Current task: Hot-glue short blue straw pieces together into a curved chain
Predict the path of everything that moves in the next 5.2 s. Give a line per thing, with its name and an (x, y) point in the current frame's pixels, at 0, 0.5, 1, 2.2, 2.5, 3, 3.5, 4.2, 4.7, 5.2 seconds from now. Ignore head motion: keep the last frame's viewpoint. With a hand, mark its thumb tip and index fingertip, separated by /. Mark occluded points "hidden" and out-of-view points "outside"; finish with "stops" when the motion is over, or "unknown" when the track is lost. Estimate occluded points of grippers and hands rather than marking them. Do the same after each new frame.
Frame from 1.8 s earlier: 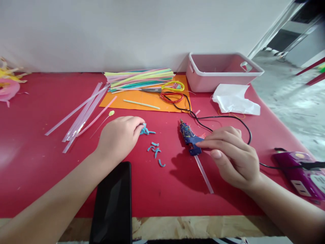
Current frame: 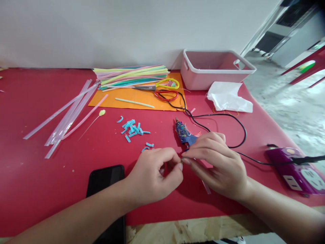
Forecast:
left hand: (177, 165)/(175, 173) (179, 166)/(175, 174) (179, 170)/(174, 176) (178, 169)/(174, 176) (180, 171)/(174, 177) (181, 171)/(176, 179) (177, 159)/(177, 166) (178, 161)/(178, 166) (176, 163)/(176, 171) (175, 173)/(172, 181)

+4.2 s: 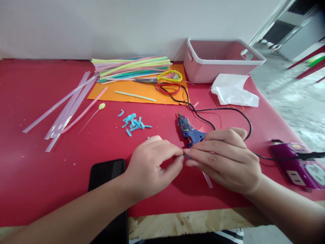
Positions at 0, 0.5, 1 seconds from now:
left hand: (181, 155)/(181, 160) (179, 157)/(178, 165) (178, 167)/(174, 175)
right hand: (190, 157)/(187, 153) (191, 153)/(190, 153) (188, 156)/(190, 160)

